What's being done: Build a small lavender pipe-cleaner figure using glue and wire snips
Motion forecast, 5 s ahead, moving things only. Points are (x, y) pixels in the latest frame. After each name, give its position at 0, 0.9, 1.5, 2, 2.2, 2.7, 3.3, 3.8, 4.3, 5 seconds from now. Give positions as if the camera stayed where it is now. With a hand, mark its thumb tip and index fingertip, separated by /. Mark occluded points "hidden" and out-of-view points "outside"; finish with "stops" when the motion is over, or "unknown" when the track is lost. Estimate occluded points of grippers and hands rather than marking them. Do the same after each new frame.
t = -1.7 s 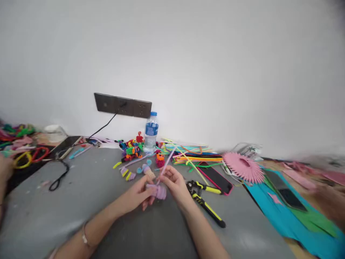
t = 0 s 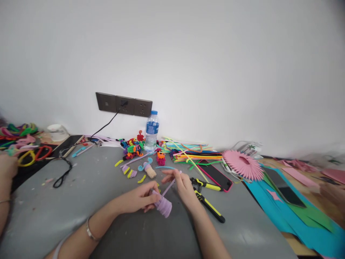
lavender pipe-cleaner figure: (162, 204) (154, 171) (163, 201) (160, 190) (156, 185) (154, 182) (156, 183) (160, 179) stops
left hand: (163, 197)/(156, 199) (149, 170)/(146, 178) (161, 191)/(156, 196) (160, 188)/(156, 189) (159, 185)/(155, 187) (156, 180)/(153, 184) (155, 175)/(152, 177) (157, 178)/(155, 175) (161, 189)/(161, 179) (159, 190)/(161, 175)
right hand: (174, 168)/(162, 175) (155, 189)/(158, 191) (162, 191)/(162, 193) (161, 182)/(161, 185) (160, 181)/(160, 184) (157, 188)/(157, 191) (158, 187)/(156, 182) (162, 185)/(165, 175) (163, 181)/(166, 176) (163, 183)/(166, 171)

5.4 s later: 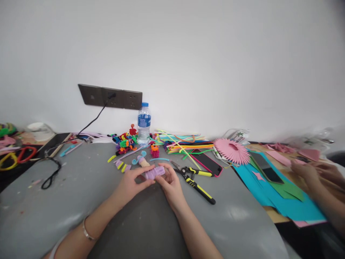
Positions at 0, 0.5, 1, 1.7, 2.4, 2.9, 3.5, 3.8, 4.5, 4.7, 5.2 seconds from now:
left hand: (154, 180)/(155, 167) (152, 180)/(156, 169) (151, 179)/(154, 169) (151, 181)/(152, 172) (152, 181)/(152, 174) (149, 179)/(151, 170) (151, 179)/(156, 171) (150, 178)/(152, 170) (150, 180)/(152, 173) stops
right hand: (156, 177)/(159, 166) (156, 176)/(157, 166) (155, 178)/(157, 165) (154, 182)/(155, 171) (155, 181)/(154, 173) (160, 178)/(159, 165) (159, 177)/(158, 167) (162, 173)/(161, 171) (154, 183)/(156, 169) (156, 182)/(156, 168) (162, 174)/(159, 169)

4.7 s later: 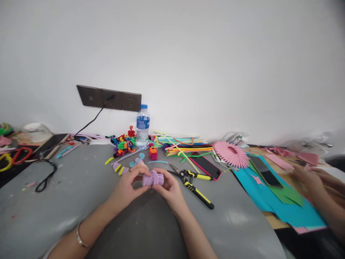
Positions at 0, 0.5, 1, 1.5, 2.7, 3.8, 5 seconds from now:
lavender pipe-cleaner figure: (153, 179) (153, 180) (147, 171) (151, 175) (153, 185) (150, 178) (150, 177)
left hand: (149, 184)/(150, 178) (149, 184)/(149, 177) (145, 176)/(140, 169) (147, 177)/(147, 172) (150, 189)/(151, 182) (147, 185)/(145, 175) (147, 180)/(150, 172)
right hand: (153, 186)/(153, 172) (159, 178)/(156, 172) (167, 173)/(167, 171) (156, 194)/(158, 167) (161, 180)/(161, 182) (157, 177)/(156, 180) (155, 197)/(155, 196)

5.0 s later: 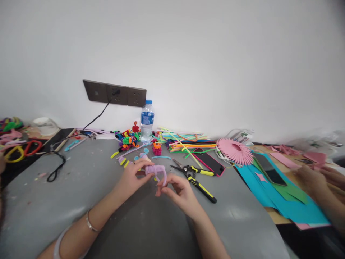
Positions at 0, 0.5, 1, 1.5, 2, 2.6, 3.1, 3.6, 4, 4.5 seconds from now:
lavender pipe-cleaner figure: (155, 170) (162, 188) (163, 184) (164, 189) (157, 173) (151, 165) (151, 162) (157, 177) (161, 190) (162, 190)
left hand: (151, 173)/(154, 166) (159, 192)/(162, 184) (159, 190)/(162, 183) (159, 196)/(163, 186) (155, 181)/(153, 170) (153, 169)/(147, 166) (150, 168)/(149, 158) (156, 183)/(160, 174) (159, 197)/(165, 187) (158, 199)/(162, 187)
right hand: (161, 188)/(160, 187) (168, 169)/(167, 171) (174, 163)/(173, 164) (164, 167)/(166, 168) (163, 173)/(161, 172) (157, 176)/(156, 173) (153, 185)/(154, 184) (164, 176)/(165, 178) (165, 181)/(160, 168) (164, 176)/(162, 175)

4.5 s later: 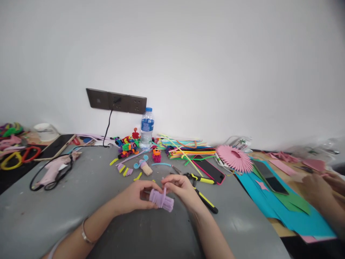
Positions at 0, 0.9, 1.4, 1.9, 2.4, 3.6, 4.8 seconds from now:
lavender pipe-cleaner figure: (162, 200) (156, 182) (152, 178) (147, 170) (150, 180) (150, 186) (155, 185)
left hand: (158, 209)/(162, 196) (155, 188)/(155, 178) (153, 183)/(153, 173) (149, 175)/(150, 165) (156, 185)/(156, 177) (157, 192)/(156, 186) (152, 190)/(159, 181)
right hand: (164, 184)/(162, 183) (156, 187)/(160, 187) (155, 186)/(154, 179) (152, 187)/(157, 178) (159, 184)/(156, 187) (157, 184)/(158, 187) (161, 180)/(162, 184)

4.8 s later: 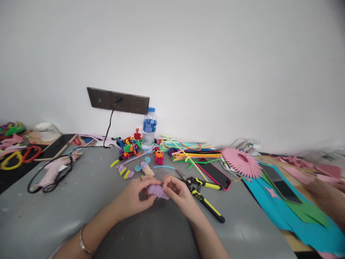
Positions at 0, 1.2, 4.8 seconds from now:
pink hot glue gun: (53, 171) (53, 171) (154, 154)
right hand: (164, 186)/(165, 189) (159, 189)/(161, 193) (140, 173)/(135, 181)

